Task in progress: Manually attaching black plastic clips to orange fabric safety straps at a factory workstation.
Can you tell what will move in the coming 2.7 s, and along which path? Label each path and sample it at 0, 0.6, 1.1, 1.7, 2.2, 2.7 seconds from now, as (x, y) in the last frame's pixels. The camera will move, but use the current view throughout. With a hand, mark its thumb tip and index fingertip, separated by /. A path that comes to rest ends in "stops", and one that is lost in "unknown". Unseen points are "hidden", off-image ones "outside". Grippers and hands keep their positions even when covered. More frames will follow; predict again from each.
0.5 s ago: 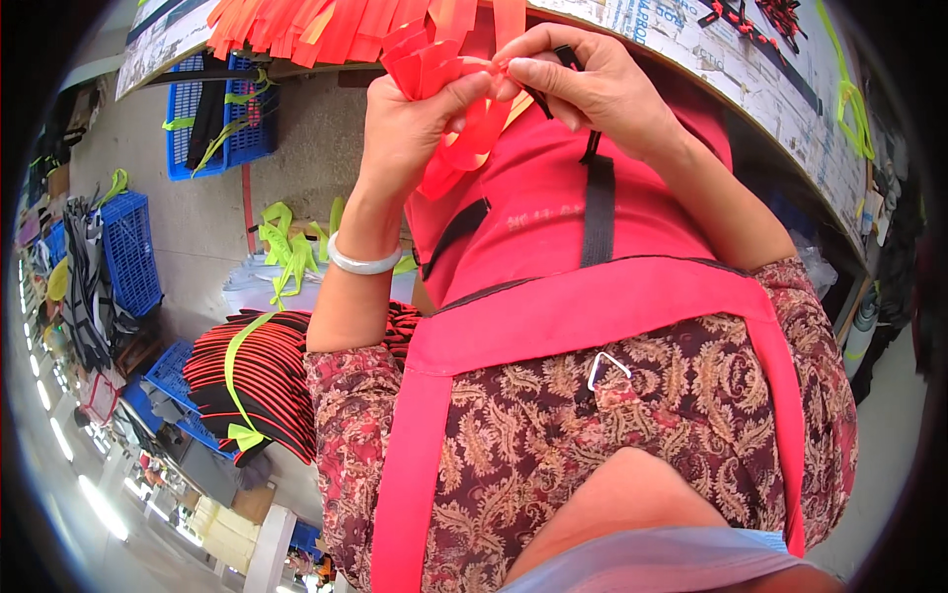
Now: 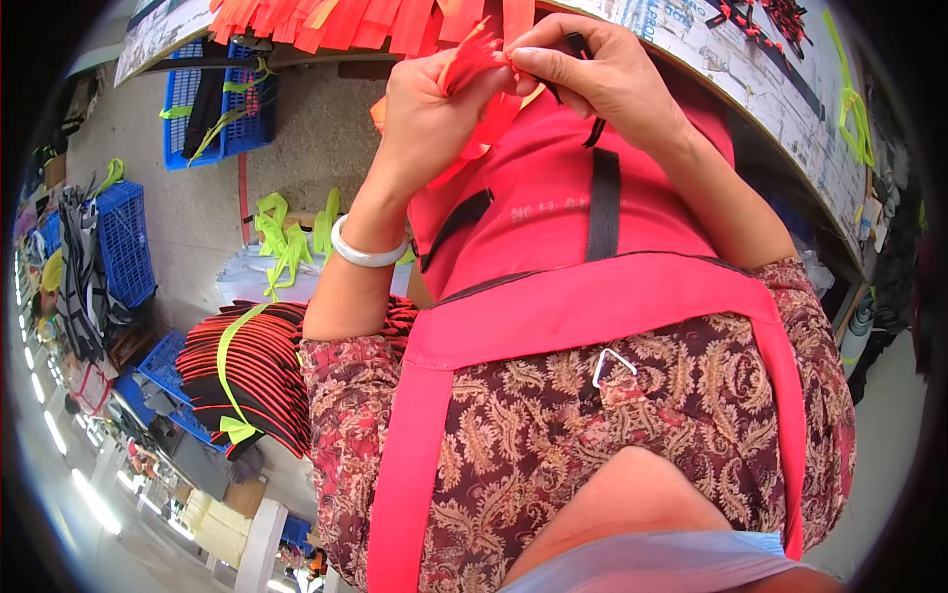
bunch of orange fabric straps: (462, 98) (452, 84) (439, 86) (443, 84) (434, 84) (435, 87)
black plastic clip: (550, 87) (520, 78) (499, 93) (512, 105) (479, 101) (491, 110)
bunch of black plastic clips: (579, 50) (573, 33) (576, 42) (576, 40) (581, 33) (571, 33)
left hand: (509, 73)/(516, 69) (485, 42)/(491, 35) (468, 50)/(481, 45) (484, 60)/(493, 55) (466, 50)/(480, 42) (473, 63)/(487, 53)
right hand: (522, 52)/(513, 58) (527, 33)/(519, 37) (518, 56)/(512, 64) (525, 67)/(530, 69) (522, 43)/(529, 52) (514, 53)/(518, 60)

